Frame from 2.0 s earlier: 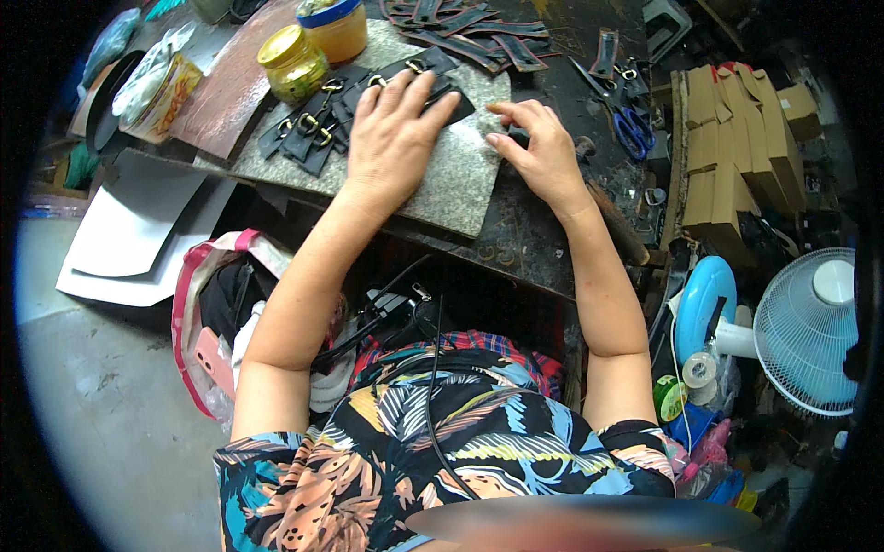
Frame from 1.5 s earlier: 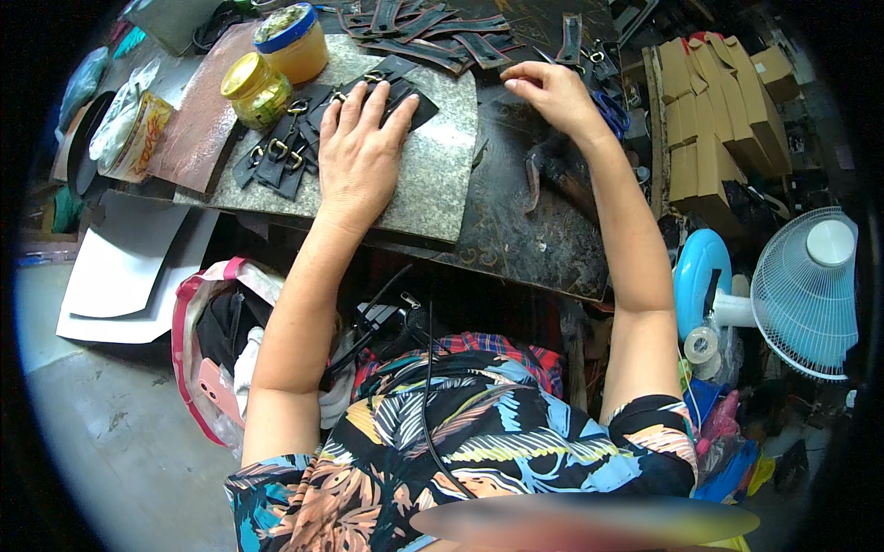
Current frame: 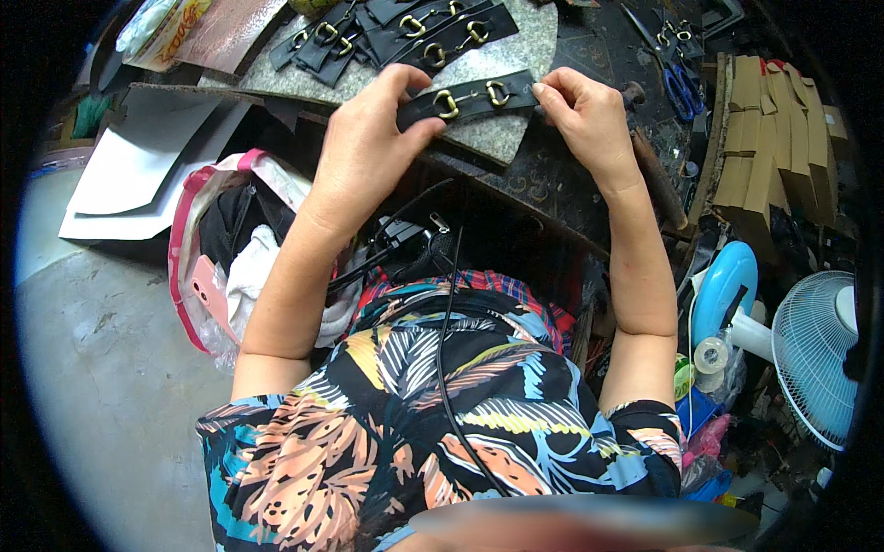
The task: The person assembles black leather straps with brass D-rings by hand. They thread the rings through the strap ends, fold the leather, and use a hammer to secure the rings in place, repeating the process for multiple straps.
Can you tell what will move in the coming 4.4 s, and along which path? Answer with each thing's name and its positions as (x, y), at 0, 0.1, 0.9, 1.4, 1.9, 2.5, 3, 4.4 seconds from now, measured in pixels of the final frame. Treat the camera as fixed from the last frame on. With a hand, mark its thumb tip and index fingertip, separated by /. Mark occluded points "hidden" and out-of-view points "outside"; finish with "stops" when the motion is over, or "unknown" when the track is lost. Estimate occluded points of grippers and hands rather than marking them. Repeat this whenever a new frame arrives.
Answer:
black leather strap with brass rings: (470, 99) (470, 100) (470, 99) (453, 104) (449, 107) (448, 105) (442, 103) (440, 112)
left hand: (435, 122)/(426, 77) (422, 116)/(415, 70) (425, 119)/(445, 98) (411, 122)/(409, 104) (422, 123)/(414, 108) (415, 110)/(408, 99) (427, 104)/(422, 93) (411, 116)/(406, 114)
right hand: (534, 82)/(540, 91) (533, 88)/(541, 92) (500, 103)/(498, 80) (486, 108)/(468, 83) (459, 123)/(457, 107) (449, 127)/(457, 108) (449, 103)/(459, 99) (439, 131)/(436, 85)

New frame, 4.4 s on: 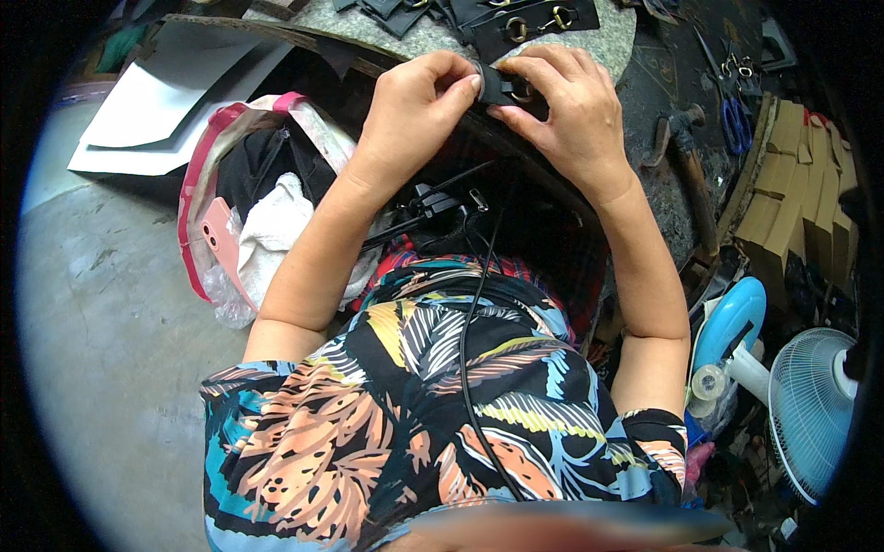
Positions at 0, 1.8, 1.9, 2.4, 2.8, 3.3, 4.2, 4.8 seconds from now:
black leather strap with brass rings: (508, 87) (500, 79) (502, 79) (544, 83) (570, 87) (566, 85) (569, 86) (556, 84)
left hand: (474, 85)/(468, 82) (474, 98)/(489, 84) (475, 98)/(489, 84) (514, 91)/(513, 72) (569, 105)/(578, 73) (568, 106)/(595, 55) (575, 96)/(574, 68) (552, 82)/(564, 56)
right hand: (499, 106)/(507, 60) (512, 95)/(516, 77) (516, 93)/(518, 75) (626, 83)/(621, 70) (613, 92)/(606, 65) (595, 82)/(592, 64) (595, 79)/(597, 57) (599, 80)/(607, 62)

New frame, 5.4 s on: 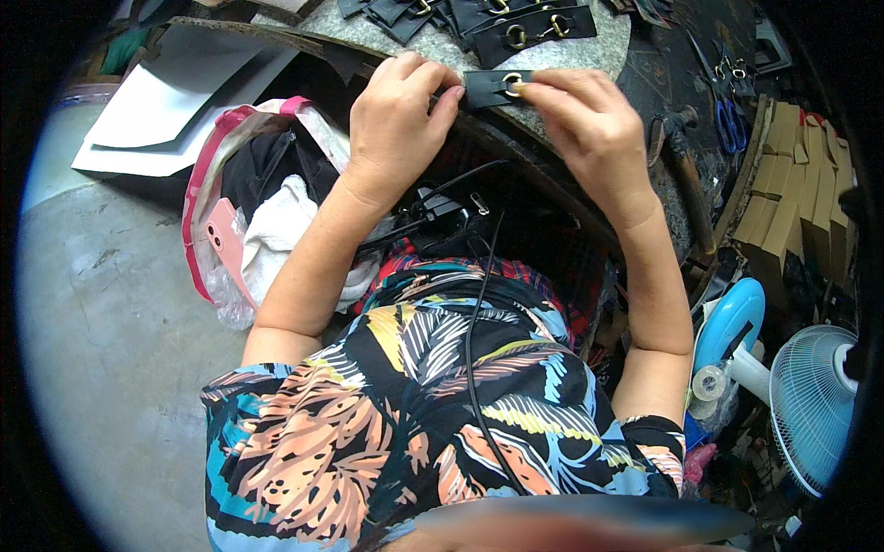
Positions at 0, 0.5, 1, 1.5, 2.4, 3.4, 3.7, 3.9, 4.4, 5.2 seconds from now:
black leather strap with brass rings: (518, 87) (513, 85) (524, 85) (538, 87) (558, 79) (541, 97) (547, 95) (545, 94) (530, 95) (543, 97)
claw hammer with wooden handle: (685, 170) (685, 170) (685, 170) (685, 170) (685, 170) (688, 169) (687, 170) (645, 153) (639, 146) (613, 120)
left hand: (456, 92)/(450, 83) (471, 93)/(468, 79) (483, 91)/(465, 79) (485, 89)/(487, 64) (513, 84)/(524, 73) (508, 96)/(520, 84) (522, 109)/(549, 98) (522, 109)/(548, 97) (489, 107)/(498, 75) (472, 83)/(461, 59)
right hand: (545, 107)/(535, 91) (526, 111)/(512, 91) (523, 116)/(507, 88) (585, 98)/(597, 73) (600, 87)/(593, 67) (671, 161)/(695, 139) (682, 185)/(694, 163) (646, 166)/(664, 130) (633, 159)/(644, 129) (607, 140)/(620, 97)

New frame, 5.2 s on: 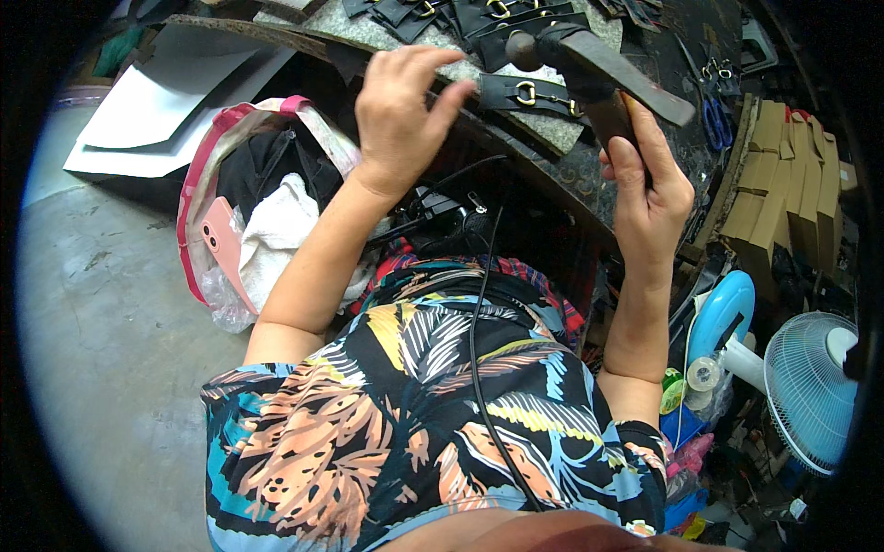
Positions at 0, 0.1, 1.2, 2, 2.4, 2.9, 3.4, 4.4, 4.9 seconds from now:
black leather strap with brass rings: (541, 97) (536, 96) (548, 37) (537, 33) (536, 43) stops
claw hammer with wooden handle: (610, 117) (588, 123) (683, 159) (669, 151) stops
black leather strap with brass rings: hidden hidden (742, 76) (752, 81) (685, 62) (583, 113) (578, 109) (566, 102) (563, 105)
black leather strap with brass rings: hidden hidden (718, 74) (718, 74) (718, 74) (718, 74) (718, 74) (720, 71) (582, 77)
left hand: (471, 84)/(462, 60) (445, 72)/(437, 52) (539, 68)/(552, 43) (536, 55)/(543, 19) (571, 84)/(560, 60) (572, 108)/(585, 103) (538, 104)/(547, 85) (530, 100)/(531, 87) (531, 104)/(532, 86)
right hand: (602, 138)/(614, 97) (579, 135)/(588, 94) (667, 162)/(676, 144) (759, 90)/(756, 85) (684, 98)/(698, 94) (639, 87)/(634, 55) (607, 106)/(605, 81) (743, 88)/(745, 82) (628, 65)/(621, 58)

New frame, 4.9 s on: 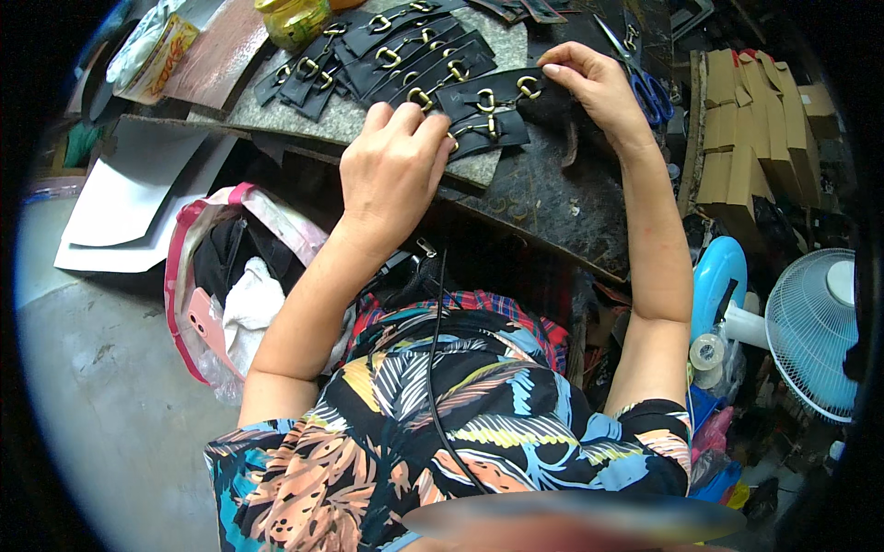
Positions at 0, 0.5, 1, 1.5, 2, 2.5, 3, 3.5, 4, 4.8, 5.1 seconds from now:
black leather strap with brass rings: (478, 134) (492, 132) (511, 97) (542, 52) stops
black leather strap with brass rings: (503, 94) (518, 66) (439, 101) (459, 128) (470, 126) (472, 125) (456, 117) (464, 118) (474, 125) (468, 129) (471, 133)
left hand: (449, 142)/(445, 125) (476, 132)/(461, 112) (430, 126)/(434, 98) (432, 141)/(441, 111) (478, 142)/(471, 103) (478, 137)/(474, 103) (475, 125)/(456, 126) (462, 107)/(451, 112) (467, 129)/(456, 132) (485, 144)/(469, 94) (483, 149)/(475, 95)
right hand: (542, 68)/(535, 63) (579, 82)/(576, 69) (542, 109)/(525, 74) (514, 99)/(496, 94) (511, 108)/(495, 105) (505, 108)/(492, 112) (494, 104)/(498, 87) (482, 129)/(475, 112) (486, 124)/(481, 112) (511, 115)/(505, 98) (499, 120)/(514, 92)

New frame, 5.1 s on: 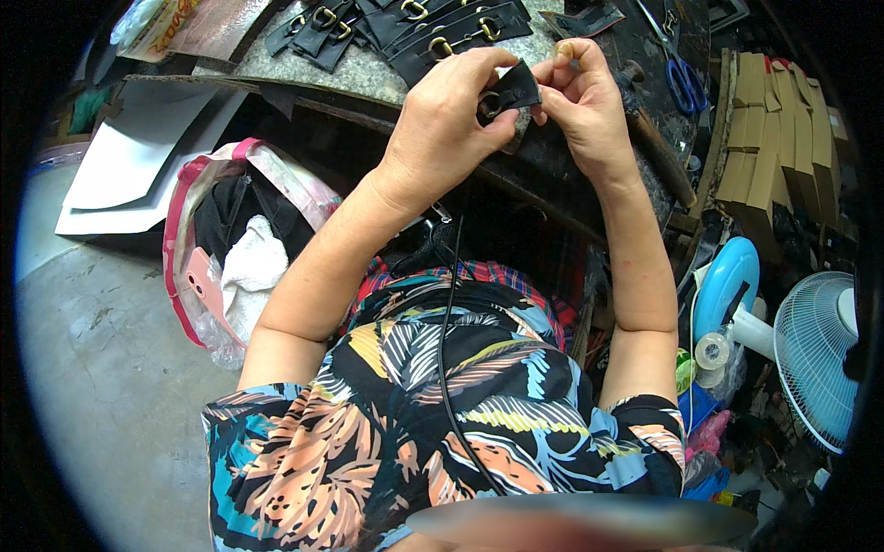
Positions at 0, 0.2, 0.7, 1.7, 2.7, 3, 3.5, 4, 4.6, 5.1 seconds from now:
black leather strap with brass rings: (500, 97) (502, 106) (505, 94) (518, 84) (509, 87) (513, 85) (505, 90) (468, 105) (462, 105) (474, 99)
left hand: (512, 114)/(509, 57) (510, 82)/(511, 65) (527, 94)/(514, 68) (533, 114)/(515, 78) (499, 109)/(503, 80) (503, 102)/(506, 79) (503, 112)/(502, 74) (444, 136)/(425, 95) (436, 130)/(422, 94) (425, 123)/(404, 103)
right hand: (532, 85)/(551, 58) (541, 84)/(554, 53) (534, 89)/(553, 70) (543, 79)/(550, 57) (538, 75)/(532, 49) (540, 69)/(533, 49) (533, 79)/(530, 58) (500, 104)/(488, 87) (462, 111)/(458, 89) (487, 99)/(486, 72)

